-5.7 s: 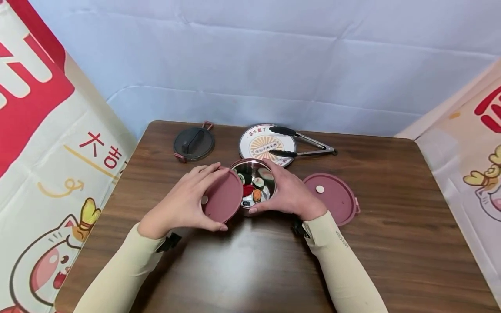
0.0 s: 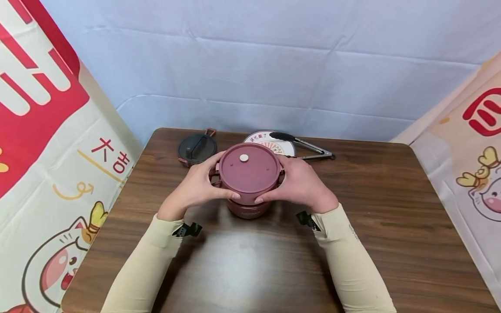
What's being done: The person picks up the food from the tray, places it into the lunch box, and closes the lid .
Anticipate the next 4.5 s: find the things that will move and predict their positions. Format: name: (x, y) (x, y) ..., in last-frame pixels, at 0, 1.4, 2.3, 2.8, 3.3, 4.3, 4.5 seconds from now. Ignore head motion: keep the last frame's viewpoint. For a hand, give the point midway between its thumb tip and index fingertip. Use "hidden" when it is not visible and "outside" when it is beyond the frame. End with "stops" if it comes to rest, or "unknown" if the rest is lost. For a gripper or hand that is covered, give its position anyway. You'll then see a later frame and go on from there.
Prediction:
dark translucent lid with handle: (197, 149) (197, 149) (197, 149) (197, 149) (197, 149) (199, 149) (209, 132)
left hand: (243, 174) (227, 185) (236, 185) (239, 185) (236, 183) (203, 142) (210, 130)
right hand: (266, 181) (285, 175) (280, 181) (280, 181) (280, 183) stops

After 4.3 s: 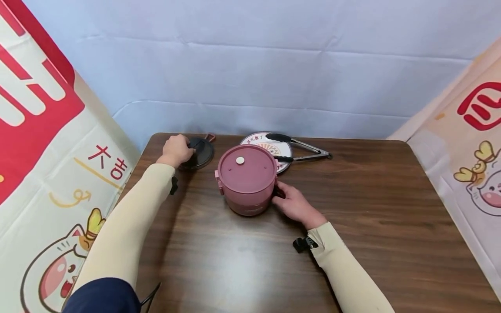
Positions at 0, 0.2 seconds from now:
dark translucent lid with handle: (195, 152) (204, 135)
left hand: (199, 145) (205, 133)

